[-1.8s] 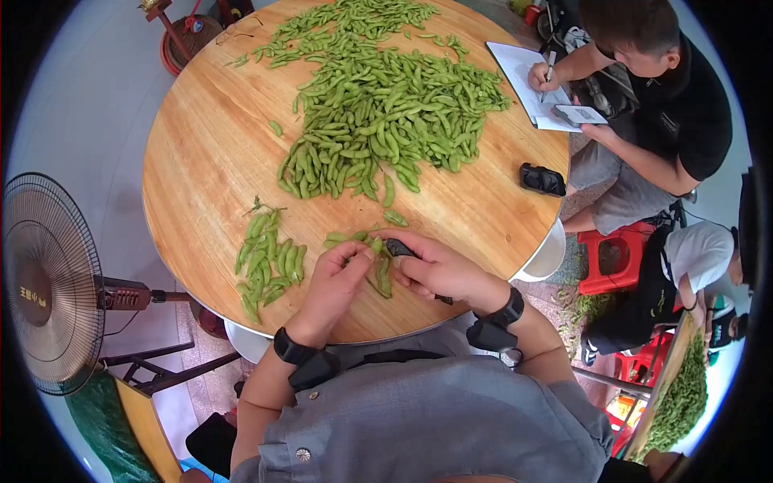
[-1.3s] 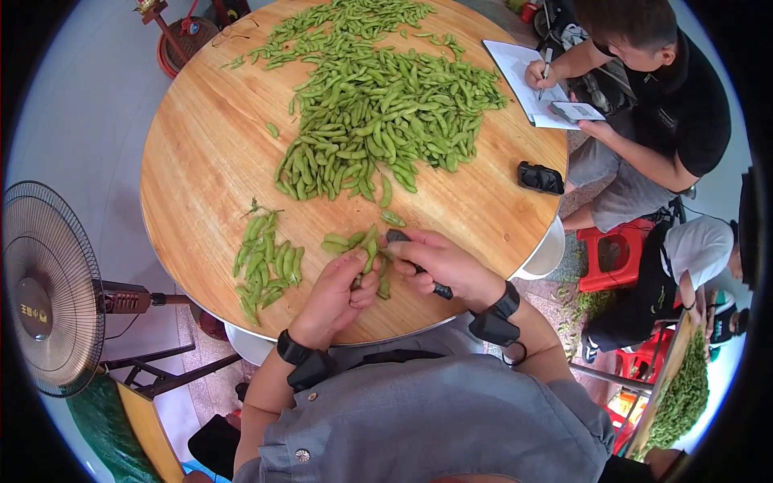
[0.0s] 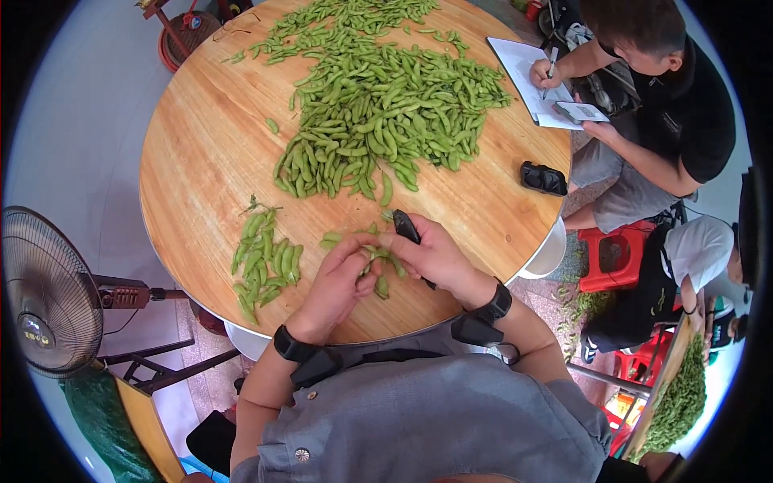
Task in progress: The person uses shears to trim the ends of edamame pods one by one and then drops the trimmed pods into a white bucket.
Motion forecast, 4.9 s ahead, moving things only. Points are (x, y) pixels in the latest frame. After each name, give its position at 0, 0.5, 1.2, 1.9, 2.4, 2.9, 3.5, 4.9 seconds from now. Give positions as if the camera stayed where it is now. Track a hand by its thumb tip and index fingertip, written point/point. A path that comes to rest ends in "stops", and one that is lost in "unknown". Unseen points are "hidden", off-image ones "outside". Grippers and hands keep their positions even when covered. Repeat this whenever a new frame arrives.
black handheld cutter: (412, 243) (390, 239) (414, 245) (408, 253) (410, 247) (397, 245) (405, 250) (428, 217)
green edamame pod: hidden hidden (386, 238) (377, 252) (383, 252) (372, 254) (378, 265) hidden
left hand: (369, 257)/(380, 247) (362, 248)/(366, 249) (352, 241)/(364, 251) (364, 255)/(376, 272) (374, 256)/(382, 276) (361, 242)/(374, 270) (366, 248)/(375, 271) (354, 239)/(368, 248)
right hand: (389, 239)/(393, 242) (375, 251)/(383, 239) (390, 234)/(396, 237) (387, 247)/(387, 253) (390, 251)/(390, 257) (377, 252)/(378, 257) (380, 257)/(387, 263) (414, 218)/(420, 218)

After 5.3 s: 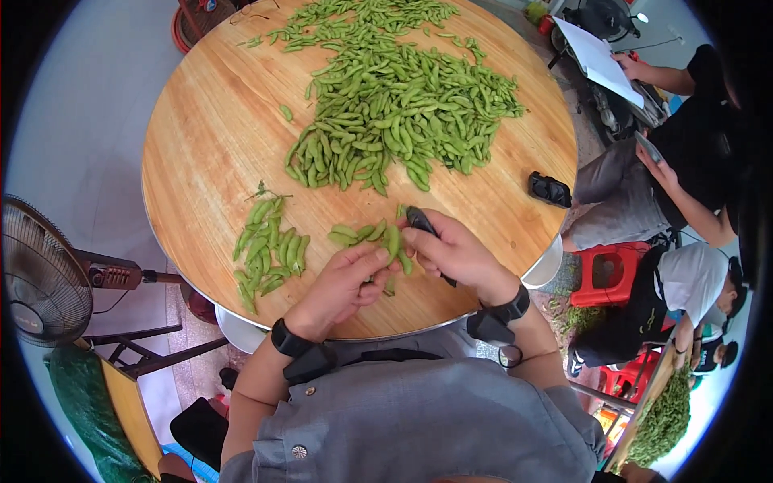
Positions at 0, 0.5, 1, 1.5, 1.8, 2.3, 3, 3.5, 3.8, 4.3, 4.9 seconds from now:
black handheld cutter: (428, 239) (420, 260) (416, 260) (428, 270) (425, 272) (424, 254) (411, 240) (420, 229) (423, 224) (423, 232) (425, 234)
green edamame pod: (393, 244) (385, 237) (382, 237) (387, 250) (383, 250) (386, 250) (375, 256) (391, 245) (394, 242) (390, 248) (396, 240)
left hand: (382, 250)/(397, 265) (378, 245)/(389, 254) (377, 250)/(379, 249) (380, 262)/(388, 268) (390, 263)/(384, 269) (385, 255)/(392, 262) (375, 229)/(383, 255) (383, 248)/(394, 247) (386, 247)/(394, 255) (381, 236)/(383, 250) (376, 242)/(385, 255)
right hand: (411, 236)/(400, 235) (407, 263)/(386, 244) (403, 257)/(384, 236) (411, 263)/(391, 256) (407, 264)/(392, 255) (401, 240)/(401, 248) (390, 236)/(395, 245) (402, 224)/(401, 226) (402, 220)/(405, 221) (396, 239)/(402, 236) (404, 220)/(401, 220)

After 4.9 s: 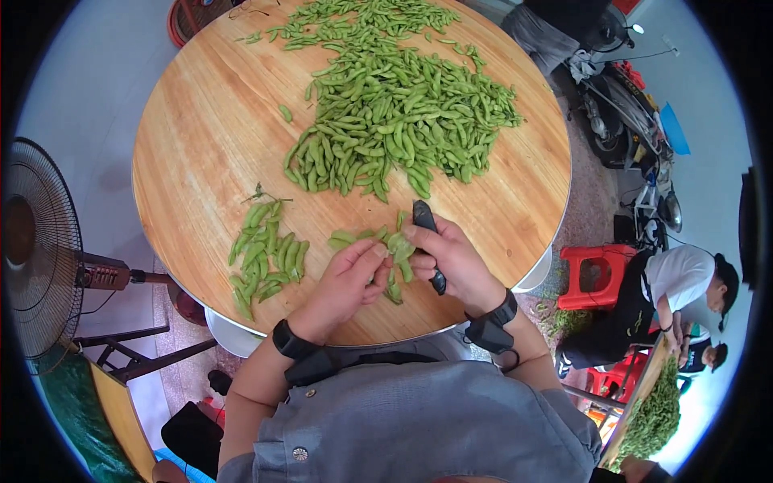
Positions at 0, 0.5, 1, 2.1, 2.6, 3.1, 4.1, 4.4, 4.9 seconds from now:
black handheld cutter: (429, 242) (393, 185) (412, 242) (424, 273) (426, 250) (427, 253) (423, 240) (428, 248) (416, 240)
green edamame pod: hidden hidden (379, 246) (379, 254) (391, 253) (391, 264) (398, 252) (399, 250) (389, 252)
handful of shelled green beans: hidden (348, 270) (363, 265) (358, 285) (367, 285) (375, 285) (379, 277) hidden hidden
left hand: (380, 249)/(387, 262) (350, 236)/(362, 249) (367, 233)/(379, 244) (366, 248)/(381, 265) (380, 251)/(389, 273) (384, 249)/(397, 272) (390, 249)/(398, 263) (393, 253)/(402, 269) (384, 253)/(391, 269)
right hand: (408, 227)/(405, 227) (378, 196)/(395, 187) (397, 250)/(397, 236) (410, 263)/(384, 249) (405, 247)/(416, 255) (408, 263)/(408, 256) (403, 246)/(405, 243) (409, 244)/(410, 249) (402, 238)/(413, 240)

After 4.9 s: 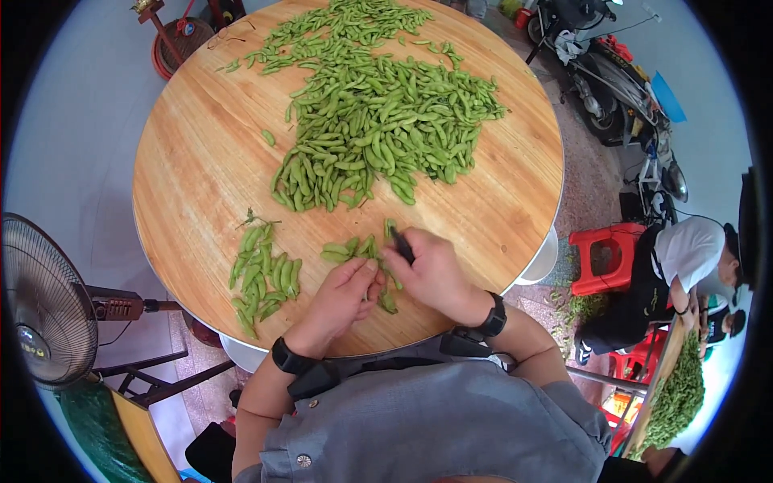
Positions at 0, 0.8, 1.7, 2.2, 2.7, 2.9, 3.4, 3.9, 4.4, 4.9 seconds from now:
black handheld cutter: (403, 248) (404, 253) (389, 210) (386, 221) (408, 256) (409, 258) (398, 261) (406, 260) (407, 250) (382, 254)
green edamame pod: hidden hidden hidden (359, 236) (378, 266) (378, 272) (374, 272) (382, 268) (366, 258) (364, 256)
handful of shelled green beans: hidden (362, 292) (328, 289) (343, 282) hidden hidden hidden hidden hidden hidden
left hand: (373, 264)/(383, 279) (369, 269)/(380, 279) (332, 264)/(341, 270) (346, 253)/(358, 262) (366, 260)/(370, 284) (369, 266)/(368, 287) (366, 264)/(367, 286) (379, 268)/(369, 281) (361, 254)/(365, 261) (357, 255)/(361, 271)
right hand: (388, 247)/(401, 248) (381, 246)/(387, 261) (369, 228)/(379, 225) (363, 235)/(371, 230) (386, 258)/(387, 265) (385, 263)/(387, 270) (380, 267)/(382, 270) (386, 261)/(395, 269) (383, 250)/(387, 254) (374, 268)/(380, 258)

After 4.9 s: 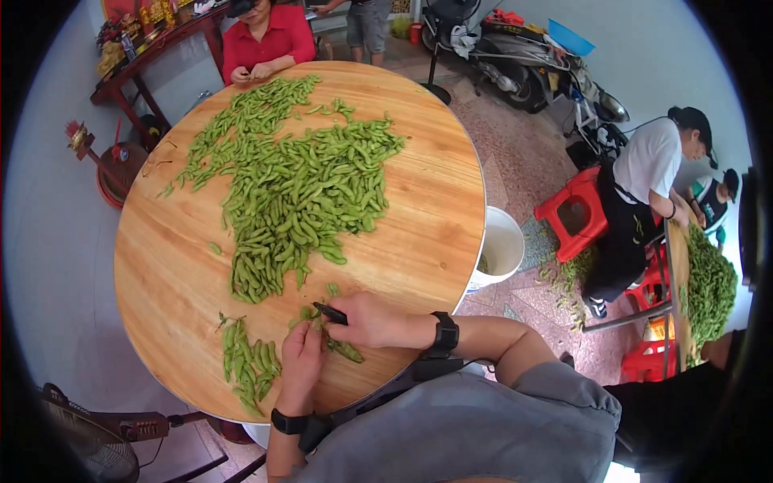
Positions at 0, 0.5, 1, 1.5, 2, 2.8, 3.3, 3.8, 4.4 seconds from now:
black handheld cutter: (333, 314) (344, 305) (361, 323) (381, 320) (372, 269) (363, 307) (348, 327) (353, 330) (363, 338)
green edamame pod: hidden hidden hidden hidden hidden (344, 338) (318, 323) (321, 325) (325, 335)
handful of shelled green beans: hidden (293, 371) (323, 443) hidden hidden hidden hidden hidden hidden
left hand: (314, 322)/(323, 334) (289, 352)/(296, 355) (323, 425)/(328, 431) (311, 361)/(320, 362) (290, 391)/(299, 394) (329, 331)/(347, 345) (314, 331)/(324, 328) (321, 335)/(331, 335) (316, 341)/(331, 344)
right hand: (331, 328)/(335, 318) (333, 322)/(330, 317) (340, 332)/(333, 335) (360, 329)/(352, 332) (354, 278)/(353, 277) (355, 331)/(348, 321) (342, 336)/(324, 322) (346, 338)/(322, 324) (347, 333)/(326, 333)

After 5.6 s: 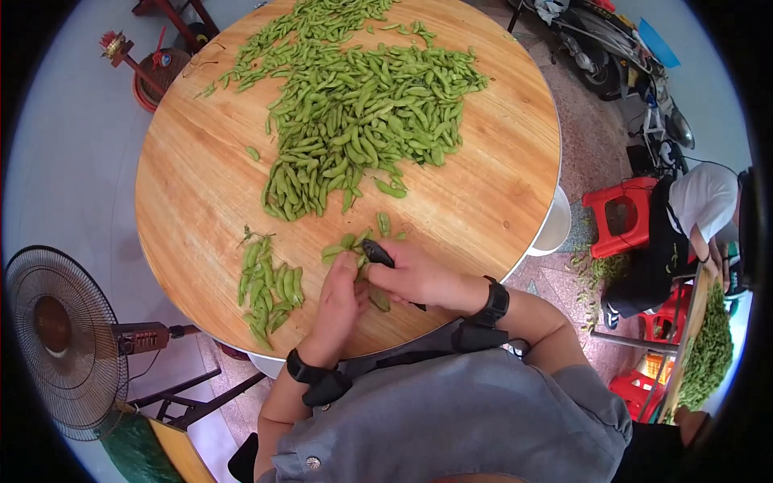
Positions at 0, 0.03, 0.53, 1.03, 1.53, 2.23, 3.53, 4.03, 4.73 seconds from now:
black handheld cutter: (384, 262) (383, 262) (389, 268) (395, 254) (423, 171) (398, 242) (380, 260) (380, 267) (395, 253)
green edamame pod: hidden hidden hidden hidden hidden (376, 248) (353, 261) (354, 261) (363, 260)
left hand: (353, 257)/(365, 266) (353, 258)/(365, 267) (358, 255)/(369, 267) (360, 270)/(368, 272) (354, 284)/(362, 279) (373, 252)/(389, 260) (350, 260)/(354, 264) (351, 261)/(351, 269) (343, 261)/(353, 272)
right hand: (372, 268)/(373, 273) (370, 272)/(372, 275) (373, 272)/(379, 278) (378, 255)/(382, 262) (410, 181)/(423, 179) (383, 254)/(388, 251) (378, 263)/(355, 242) (375, 271)/(350, 250) (373, 254)/(372, 260)

